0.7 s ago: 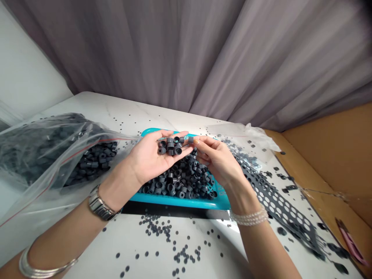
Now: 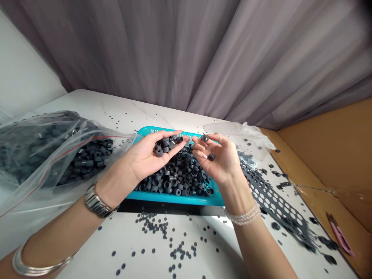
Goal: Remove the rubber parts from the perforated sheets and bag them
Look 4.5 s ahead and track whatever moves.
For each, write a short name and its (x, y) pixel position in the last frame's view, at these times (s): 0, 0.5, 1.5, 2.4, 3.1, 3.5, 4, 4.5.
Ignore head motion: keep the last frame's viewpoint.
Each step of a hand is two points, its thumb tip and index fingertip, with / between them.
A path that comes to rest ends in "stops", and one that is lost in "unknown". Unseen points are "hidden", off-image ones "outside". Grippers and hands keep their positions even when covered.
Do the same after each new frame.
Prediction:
left hand: (169, 143)/(175, 121) (174, 136)/(181, 127) (174, 134)/(182, 130) (174, 138)/(173, 131) (173, 135)/(180, 130) (175, 136)/(183, 131) (177, 140)/(179, 131) (176, 136)/(182, 128)
right hand: (207, 136)/(210, 139) (180, 143)/(183, 141) (208, 131)/(207, 144) (185, 142)/(181, 136) (196, 133)/(196, 141) (207, 131)/(204, 143) (187, 139)/(185, 138) (197, 137)/(197, 139)

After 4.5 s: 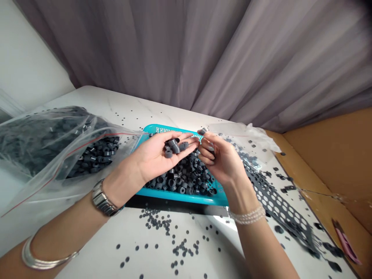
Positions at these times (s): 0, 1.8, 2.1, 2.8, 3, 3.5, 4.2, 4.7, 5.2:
right hand: (203, 136)/(203, 138) (200, 137)/(202, 142) (211, 133)/(207, 142) (189, 144)/(185, 140) (190, 145)/(185, 140) (204, 136)/(203, 139) (178, 148)/(178, 150) (196, 138)/(197, 143) (214, 137)/(209, 140)

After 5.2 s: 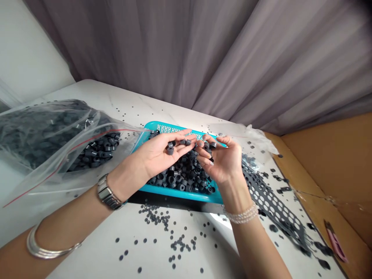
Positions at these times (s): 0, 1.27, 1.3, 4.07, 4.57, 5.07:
left hand: (186, 138)/(190, 128) (180, 135)/(186, 125) (180, 134)/(186, 125) (173, 127)/(181, 120) (168, 117)/(178, 112) (167, 111)/(170, 103)
right hand: (217, 136)/(211, 139) (197, 137)/(196, 142) (198, 136)/(197, 142) (69, 138)/(89, 142) (177, 125)/(170, 111) (179, 126)/(161, 105)

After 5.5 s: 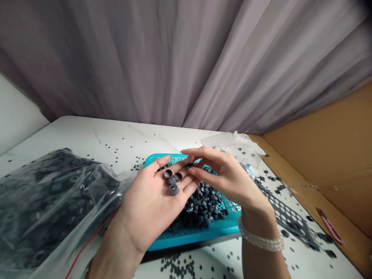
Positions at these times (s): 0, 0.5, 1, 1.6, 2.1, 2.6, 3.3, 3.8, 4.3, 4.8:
handful of black rubber parts: (173, 181) (170, 180) (167, 176) (164, 177) (163, 174) (159, 172) (176, 180) (175, 173) (177, 175) (171, 173)
left hand: (173, 157)/(189, 149) (171, 157)/(184, 151) (163, 154)/(175, 150) (160, 156)/(177, 150) (157, 156)/(171, 147) (158, 155)/(170, 145) (175, 160)/(188, 154) (168, 159)/(183, 148) (180, 162)/(183, 150) (174, 161)/(181, 148)
right hand: (192, 169)/(181, 153) (206, 140)/(203, 136) (176, 177)/(168, 166) (198, 142)/(190, 147) (167, 178)/(171, 177) (193, 168)/(192, 166) (220, 165)/(217, 162) (181, 177)/(176, 180) (190, 175)/(188, 171) (191, 161)/(193, 171)

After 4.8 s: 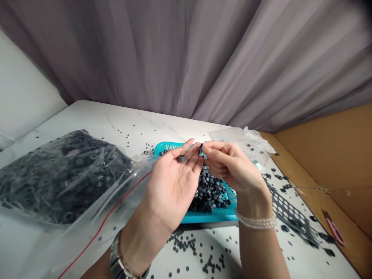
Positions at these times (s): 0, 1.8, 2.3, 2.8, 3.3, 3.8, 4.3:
handful of black rubber parts: (182, 159) (195, 182) hidden hidden hidden hidden hidden
handful of black rubber parts: hidden hidden hidden hidden (211, 168) (198, 170) (189, 166)
left hand: (185, 148)/(192, 137) (211, 185)/(220, 184) unknown
right hand: (203, 149)/(204, 158) (178, 174)/(183, 180) (140, 188)/(140, 188) (204, 201)/(198, 180) (211, 174)/(205, 168) (207, 169)/(197, 162) (210, 166)/(203, 159)

